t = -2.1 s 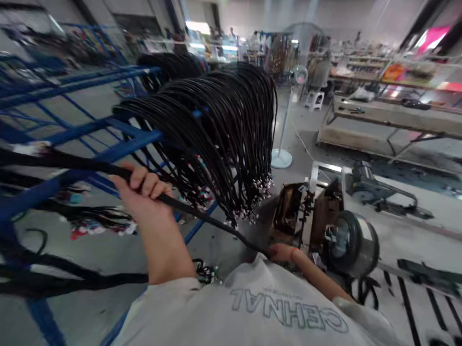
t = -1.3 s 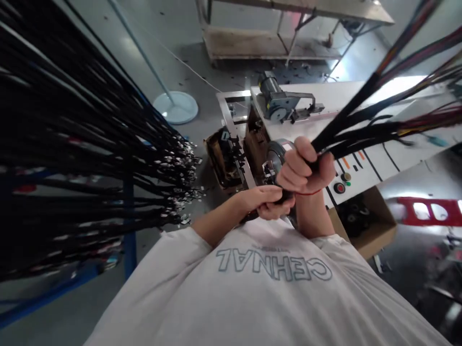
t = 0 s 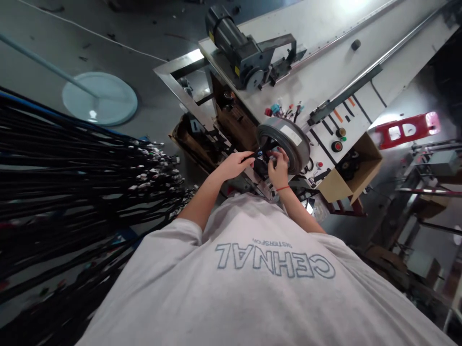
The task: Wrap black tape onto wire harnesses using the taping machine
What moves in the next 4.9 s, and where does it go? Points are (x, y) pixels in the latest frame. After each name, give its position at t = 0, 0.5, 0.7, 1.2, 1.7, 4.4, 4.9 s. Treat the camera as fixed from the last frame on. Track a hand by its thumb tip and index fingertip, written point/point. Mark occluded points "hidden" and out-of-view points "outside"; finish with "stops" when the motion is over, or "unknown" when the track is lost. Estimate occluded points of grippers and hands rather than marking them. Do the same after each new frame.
black wire harness with coloured connectors: (258, 157) (261, 159) (261, 163) (258, 165) (259, 169) (240, 172) hidden
left hand: (255, 160)/(253, 167) (257, 163)/(256, 167) (258, 167)/(259, 166) (255, 169)/(254, 174) (260, 172)/(259, 172) (226, 195)/(226, 203) unknown
right hand: (269, 157)/(269, 154) (267, 165)/(269, 166) (270, 164)/(274, 167) (268, 155)/(271, 157) (262, 154)/(263, 162) (335, 143)/(338, 140) (336, 143)/(339, 140)

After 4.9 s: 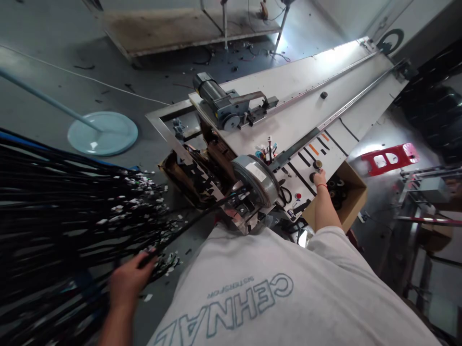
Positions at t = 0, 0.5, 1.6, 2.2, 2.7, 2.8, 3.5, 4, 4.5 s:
black wire harness with coloured connectors: hidden hidden (238, 195) (235, 198) (234, 196) (235, 194) (226, 201) (233, 195) (225, 204)
right hand: (315, 173)/(318, 169) (280, 196)/(280, 186) (297, 185)/(308, 187) (301, 189)/(313, 195) stops

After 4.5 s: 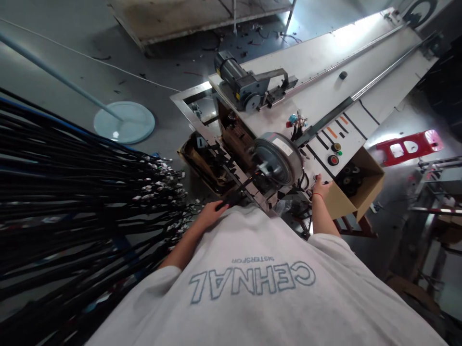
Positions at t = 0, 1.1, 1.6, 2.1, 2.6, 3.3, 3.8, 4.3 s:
black wire harness with coloured connectors: (245, 185) (257, 177) (245, 184) (252, 180) (256, 175) (263, 174) (264, 168) (267, 169)
left hand: (229, 206)/(227, 210) (253, 185)/(250, 189) (215, 212)/(213, 214) (227, 201)/(229, 201) (243, 187)/(243, 187) (251, 173)/(256, 178) (264, 164)/(262, 177) (270, 178)/(262, 176)
right hand: (319, 175)/(330, 181) (319, 175)/(329, 181) (319, 176)/(330, 182) (318, 176)/(330, 183) (318, 176)/(328, 182) (294, 129)/(291, 131) unknown

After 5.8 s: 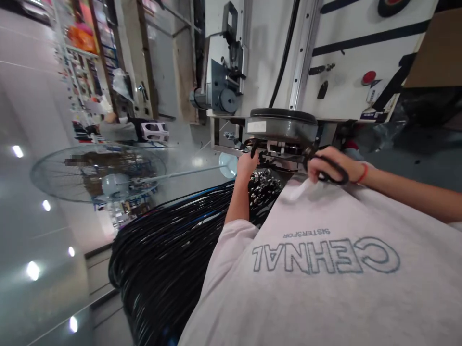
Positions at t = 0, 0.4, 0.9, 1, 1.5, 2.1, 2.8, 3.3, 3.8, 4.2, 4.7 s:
black wire harness with coloured connectors: (281, 106) (282, 110) (294, 118) (289, 119) (289, 119) (291, 118) (273, 107) (287, 102) (291, 98) (291, 100) (289, 97)
black scissors: (319, 165) (330, 97) (336, 98) stops
right hand: (304, 158)/(316, 172) (328, 104)/(341, 95) outside outside outside outside (280, 153)/(279, 153) (278, 155)/(269, 152) (269, 156)/(268, 153) (279, 158)/(275, 153) (386, 63)/(424, 57)

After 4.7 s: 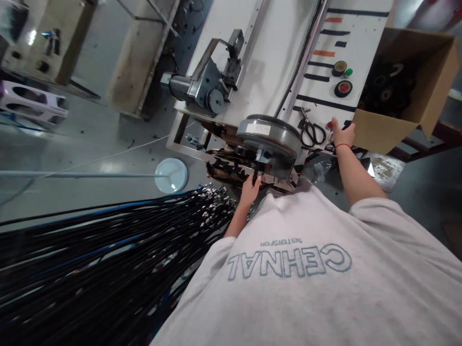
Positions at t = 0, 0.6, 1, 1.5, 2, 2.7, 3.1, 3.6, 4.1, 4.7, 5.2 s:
black wire harness with coloured connectors: (274, 119) (276, 114) (278, 113) stops
left hand: (260, 177)/(260, 182) (259, 184)/(258, 190) (264, 175)/(264, 178) (254, 201)/(253, 205) (256, 185)/(255, 194) (261, 164)/(265, 176) (262, 166)/(264, 177) (256, 198)/(255, 204) (261, 179)/(261, 186) (260, 163)/(263, 176) (270, 180)/(265, 187)

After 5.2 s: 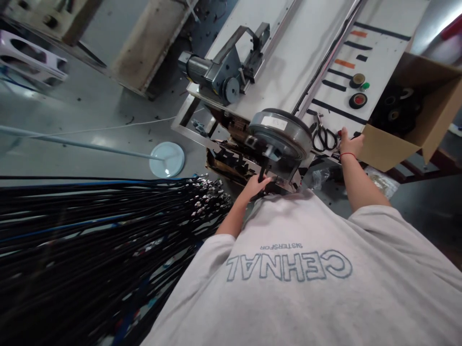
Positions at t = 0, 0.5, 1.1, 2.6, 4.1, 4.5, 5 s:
black wire harness with coloured connectors: (294, 113) (294, 113) (292, 113) (295, 112) (301, 98) (294, 115) (284, 108)
left hand: (272, 179)/(266, 185) (260, 181)/(258, 189) (267, 161)/(270, 167) (260, 180)/(263, 181) (269, 156)/(272, 163) (272, 156)/(268, 161) (254, 149)/(250, 151)
right hand: (343, 129)/(356, 134) (344, 127)/(355, 133) (343, 129)/(356, 134) (344, 129)/(355, 135) (254, 108)/(268, 116) (294, 120)/(299, 135) (318, 160)/(320, 149)

